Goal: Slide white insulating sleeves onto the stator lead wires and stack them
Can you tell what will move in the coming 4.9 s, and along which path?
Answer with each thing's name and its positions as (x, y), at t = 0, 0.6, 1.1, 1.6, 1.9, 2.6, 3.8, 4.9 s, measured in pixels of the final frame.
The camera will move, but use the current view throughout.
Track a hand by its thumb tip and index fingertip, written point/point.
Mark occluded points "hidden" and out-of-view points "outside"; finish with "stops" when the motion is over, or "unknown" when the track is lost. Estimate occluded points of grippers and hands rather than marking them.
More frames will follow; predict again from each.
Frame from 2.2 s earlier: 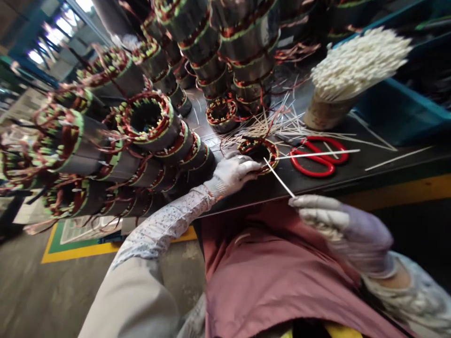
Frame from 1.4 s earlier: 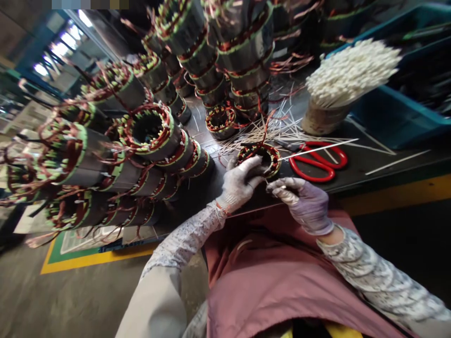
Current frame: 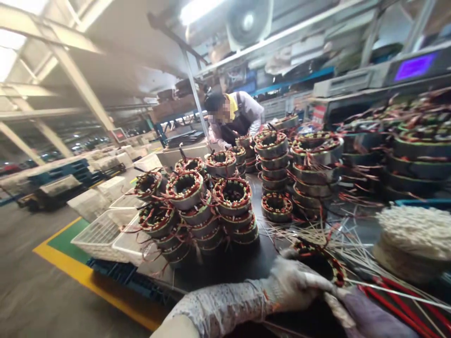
copper-wound motor stator: (317, 266) (321, 271) (315, 270) (309, 274) (314, 278) (318, 273) (319, 273) (317, 269)
left hand: (320, 292)/(332, 294) (322, 291)/(334, 299) (298, 279)/(311, 279) (298, 283)/(301, 280) (296, 283)/(304, 283) (314, 302)/(321, 286) (314, 300)/(333, 288) (315, 295)/(325, 273)

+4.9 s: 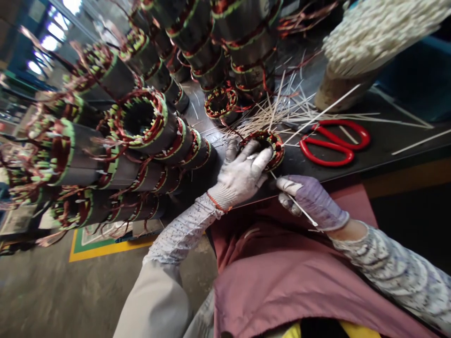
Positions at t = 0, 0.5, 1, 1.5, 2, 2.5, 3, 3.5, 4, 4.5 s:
copper-wound motor stator: (262, 150) (260, 152) (256, 148) (255, 146) (254, 148) (255, 148) (255, 148) (255, 151) (254, 150) (253, 162)
red-handled scissors: (329, 142) (329, 142) (329, 142) (329, 142) (329, 142) (329, 142) (329, 142) (329, 142) (329, 142) (335, 188)
thin white sleeve: (295, 201) (284, 191) (276, 188) (277, 170) (276, 172) (274, 169) (271, 163) (272, 174) (284, 181) (284, 181)
left hand: (263, 173)/(269, 150) (260, 169)/(266, 148) (257, 166)/(260, 150) (259, 165)/(263, 152) (260, 166)/(264, 152) (260, 166)/(263, 152) (257, 167)/(264, 153) (259, 168)/(267, 152) (258, 182)/(258, 157) (257, 187)/(259, 170)
right hand: (271, 178)/(279, 195) (261, 170)/(276, 186) (278, 196)/(268, 189) (265, 166)/(264, 170) (266, 171)/(271, 180) (265, 168)/(268, 177) (263, 164)/(271, 165) (284, 162)/(284, 191) unknown

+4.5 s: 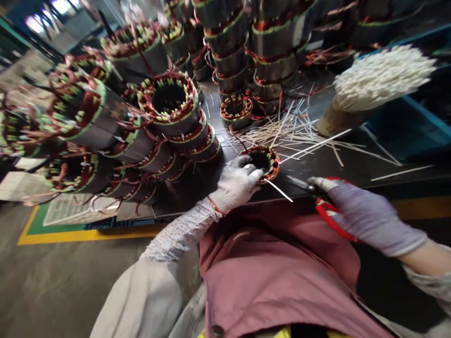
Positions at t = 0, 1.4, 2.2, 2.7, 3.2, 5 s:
copper-wound motor stator: (259, 164) (254, 162) (141, 45) (147, 72) stops
copper-wound motor stator: (236, 112) (236, 112) (236, 112) (236, 112) (247, 112) (264, 161)
red-handled scissors: (326, 200) (303, 177) (306, 168) (298, 151) (320, 163) (320, 163)
left hand: (258, 187)/(263, 173) (259, 179)/(275, 162) (164, 97)/(153, 8) (231, 123)/(244, 98) (254, 121)/(245, 103) (260, 185)/(261, 172)
right hand: (317, 194)/(311, 176) (292, 165)/(289, 155) (300, 168)/(292, 150) (291, 147)/(283, 141) (297, 168)/(285, 163) unknown

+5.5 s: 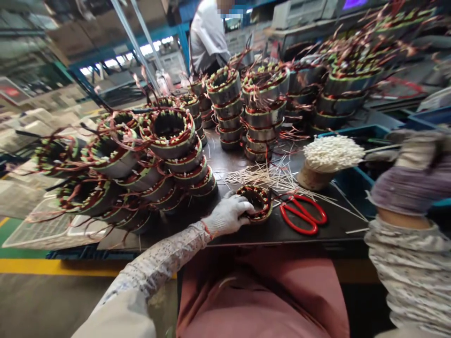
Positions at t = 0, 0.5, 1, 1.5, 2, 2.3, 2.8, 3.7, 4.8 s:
thin white sleeve: (381, 148) (276, 232) (265, 232) (264, 221) (262, 215) (264, 217) (264, 211) (270, 211) (277, 196)
left hand: (251, 222)/(253, 214) (252, 220)/(259, 206) (259, 218)/(263, 204) (256, 209)/(259, 196) (261, 212)/(267, 211) (260, 212)/(268, 212) (260, 210)/(267, 209) (260, 211)/(268, 208) (245, 207)/(251, 203)
right hand: (416, 137)/(392, 135) (295, 268)/(283, 262) (278, 272)/(269, 264) (264, 221)/(264, 219) (260, 218)/(262, 225) (257, 214)/(262, 224) (260, 215)/(263, 222) (262, 213)/(261, 220) (296, 177)/(289, 179)

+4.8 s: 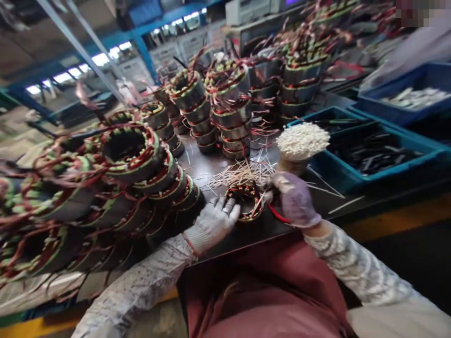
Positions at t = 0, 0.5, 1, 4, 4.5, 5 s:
thin white sleeve: (259, 202) (289, 217) (289, 217) (289, 217) (289, 217) hidden
thin white sleeve: hidden hidden (270, 232) (281, 194) stops
left hand: (233, 213)/(238, 206) (247, 220)/(254, 214) (250, 222)/(257, 210) (237, 218)/(243, 211) (241, 219)/(248, 210) (246, 218)/(251, 208)

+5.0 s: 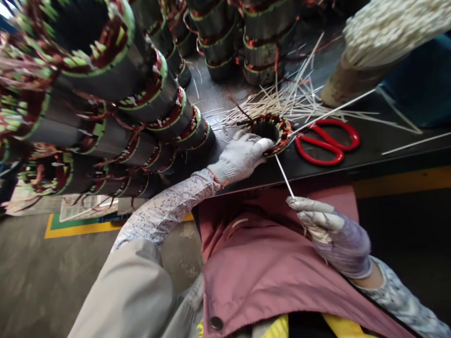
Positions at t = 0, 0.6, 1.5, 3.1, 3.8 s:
copper-wound motor stator: (269, 134) (269, 134) (265, 133) (262, 133) (258, 140)
red-handled scissors: (322, 141) (322, 141) (322, 141) (322, 141) (315, 176)
thin white sleeve: hidden (281, 176) (274, 154) (297, 127) (280, 170)
left hand: (262, 159)/(270, 147) (263, 158)/(271, 147) (270, 151)/(275, 150) (257, 158)/(263, 144) (255, 165)/(259, 150)

